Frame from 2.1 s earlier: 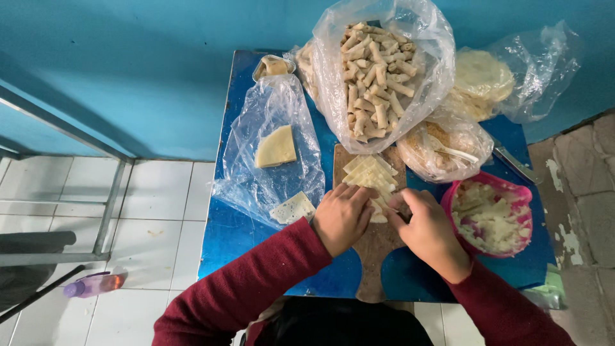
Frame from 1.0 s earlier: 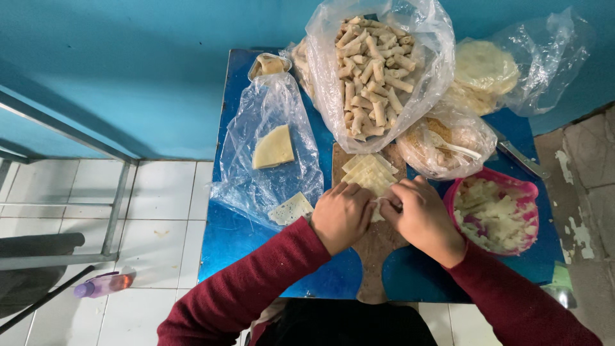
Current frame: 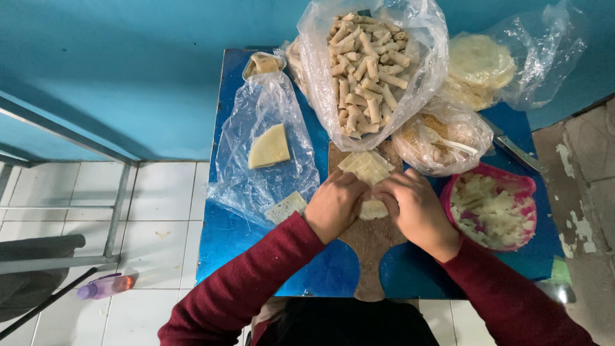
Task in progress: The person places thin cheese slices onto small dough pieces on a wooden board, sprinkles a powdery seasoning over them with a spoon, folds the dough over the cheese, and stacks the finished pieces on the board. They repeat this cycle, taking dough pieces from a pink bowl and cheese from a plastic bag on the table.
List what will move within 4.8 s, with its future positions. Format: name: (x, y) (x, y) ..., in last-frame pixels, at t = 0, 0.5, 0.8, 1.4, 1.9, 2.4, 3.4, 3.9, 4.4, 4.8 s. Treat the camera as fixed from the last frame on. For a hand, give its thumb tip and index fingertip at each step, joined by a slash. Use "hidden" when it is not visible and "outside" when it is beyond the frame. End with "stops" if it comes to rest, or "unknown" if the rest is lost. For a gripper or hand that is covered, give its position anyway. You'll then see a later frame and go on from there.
white plastic spoon: (450, 143) (450, 143) (450, 143) (450, 143) (449, 146) (447, 148) (421, 178) (385, 205) (450, 145) (450, 145)
thin pale dough wrapper: (370, 189) (371, 187) (368, 181) (370, 171) (382, 98) hidden hidden hidden hidden hidden
left hand: (363, 197)/(364, 193) (360, 197)/(362, 188) (360, 192)/(362, 185) (354, 198)/(346, 179) (353, 199)/(345, 186) (350, 194)/(339, 189) (354, 204)/(339, 202) (349, 210)/(339, 205) (352, 209)/(344, 204) (364, 207)/(363, 196)
right hand: (378, 193)/(377, 190) (380, 191)/(377, 187) (378, 200)/(374, 185) (365, 183)/(369, 172) (404, 103)/(392, 81) (446, 155)/(457, 147) (453, 189)/(452, 181) (415, 237)/(406, 221) (416, 188)/(422, 176) (387, 206)/(393, 202)

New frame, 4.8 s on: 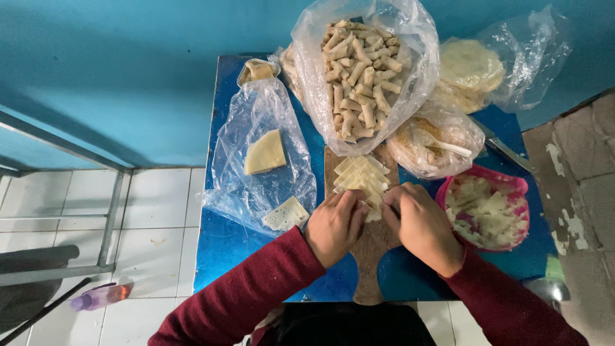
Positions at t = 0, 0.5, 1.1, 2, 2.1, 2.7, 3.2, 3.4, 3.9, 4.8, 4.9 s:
thin pale dough wrapper: (372, 202) (373, 199) (373, 204) (365, 198) (365, 196) (365, 188) (365, 183) (360, 183) (370, 198) hidden hidden
left hand: (363, 210)/(361, 199) (360, 213)/(365, 203) (365, 212)/(361, 203) (357, 203)/(356, 198) (357, 200)/(355, 195) (352, 202)/(356, 191) (350, 197)/(356, 186) (352, 195)/(352, 177) (347, 196)/(343, 177) (348, 194)/(341, 184) (348, 194)/(340, 185)
right hand: (384, 208)/(390, 205) (384, 205)/(384, 191) (379, 216)/(378, 206) (374, 201)/(374, 196) (373, 200)/(375, 194) (375, 193)/(375, 189) (378, 193)/(369, 184) (378, 194)/(365, 181) (369, 203)/(369, 195) (443, 151)/(448, 147) (438, 142)/(439, 142)

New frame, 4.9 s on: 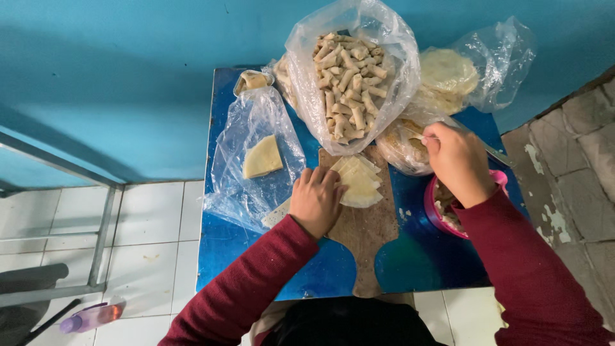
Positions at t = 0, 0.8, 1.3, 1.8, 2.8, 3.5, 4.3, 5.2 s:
white plastic spoon: (421, 137) (403, 174) (399, 170) (422, 152) stops
thin pale dough wrapper: (359, 189) (359, 189) (359, 189) (359, 189) (361, 189) (363, 190) (363, 186) (362, 177)
left hand: (345, 187)/(337, 179) (346, 191)/(333, 189) (342, 194)/(333, 190) (341, 193)/(336, 189) (349, 203)/(355, 190) (356, 195)/(353, 190) (349, 198)/(353, 187) (350, 188)/(353, 178)
right hand: (424, 136)/(426, 135) (432, 177)/(427, 174) (425, 194)/(421, 181) (375, 196)/(383, 191) (371, 196)/(370, 183) (368, 197)/(369, 191) (370, 191)/(368, 188) (368, 181)/(369, 177)

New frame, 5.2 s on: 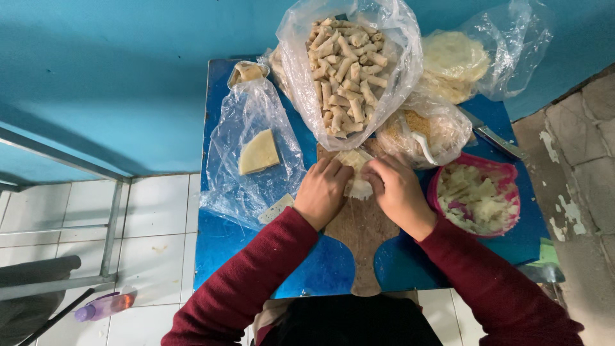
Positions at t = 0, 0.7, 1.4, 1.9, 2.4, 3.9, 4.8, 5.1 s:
white plastic spoon: (424, 146) (424, 146) (431, 149) (436, 152) (447, 144) (398, 183) (436, 125) (434, 126)
thin pale dough wrapper: (358, 173) (360, 158) (369, 90) hidden hidden hidden hidden hidden
thin pale dough wrapper: hidden (357, 184) (357, 184) (377, 184) (368, 204) (359, 198) stops
left hand: (346, 184)/(349, 174) (340, 173)/(329, 162) (343, 168)/(331, 157) (379, 171)/(366, 167) (356, 197)/(344, 192) (341, 211)/(331, 207) (342, 212)/(340, 201) (342, 212)/(339, 200)
right hand: (365, 176)/(366, 172) (369, 173)/(358, 162) (378, 139)/(382, 108) (434, 162)/(432, 147) (462, 127)/(453, 127) (426, 186)/(419, 179) (446, 127)/(445, 124) (456, 121)/(447, 117)

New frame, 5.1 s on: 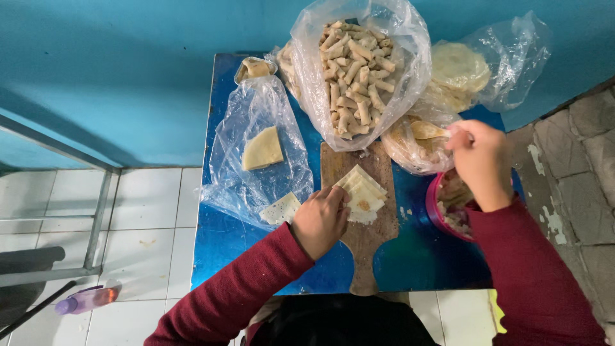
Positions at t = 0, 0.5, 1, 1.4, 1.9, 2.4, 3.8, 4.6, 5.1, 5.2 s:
white plastic spoon: (437, 132) (399, 195) (415, 165) (427, 143) stops
left hand: (345, 211)/(343, 199) (346, 207)/(344, 198) (345, 209)/(342, 199) (344, 209)/(341, 199) (345, 208)/(342, 197) (356, 210)/(355, 201) (351, 217)/(361, 207) (358, 209)/(354, 201) (349, 215)/(353, 202) (350, 213)/(354, 200)
right hand: (458, 128)/(450, 124) (430, 198)/(423, 190) (446, 190)/(440, 179) (407, 171)/(414, 161) (397, 199)/(399, 179) (378, 210)/(383, 202) (379, 219)/(376, 205) (366, 208)/(371, 204) (374, 211)/(364, 208) (370, 208)/(366, 205)

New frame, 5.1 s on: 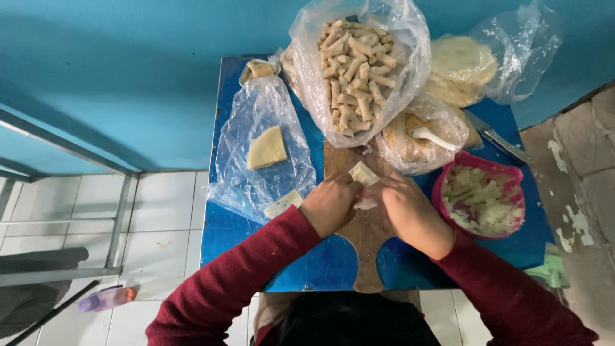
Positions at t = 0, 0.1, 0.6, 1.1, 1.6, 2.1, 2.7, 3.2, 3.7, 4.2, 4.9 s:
white plastic spoon: (434, 137) (434, 137) (434, 137) (434, 137) (434, 137) (434, 137) (434, 137) (418, 129) (411, 129) (436, 133) (379, 187)
thin pale dough wrapper: (365, 185) (365, 183) (360, 172) (359, 170) (359, 169) (356, 165) hidden hidden hidden hidden hidden
left hand: (351, 209)/(355, 196) (352, 207)/(356, 194) (345, 191)/(354, 183) (349, 187)/(353, 177) (349, 182)/(355, 168) (345, 185)/(341, 171) (344, 190)/(336, 180) (343, 196)/(336, 186) stops
right hand: (374, 204)/(365, 201) (371, 201)/(367, 198) (369, 185)/(366, 180) (366, 181)/(366, 175) (371, 182)/(365, 171) (361, 170)/(363, 161) (388, 156)/(389, 152) (422, 138)/(420, 134) (415, 113)/(407, 103) (457, 129)/(446, 124) (404, 192)/(394, 184)

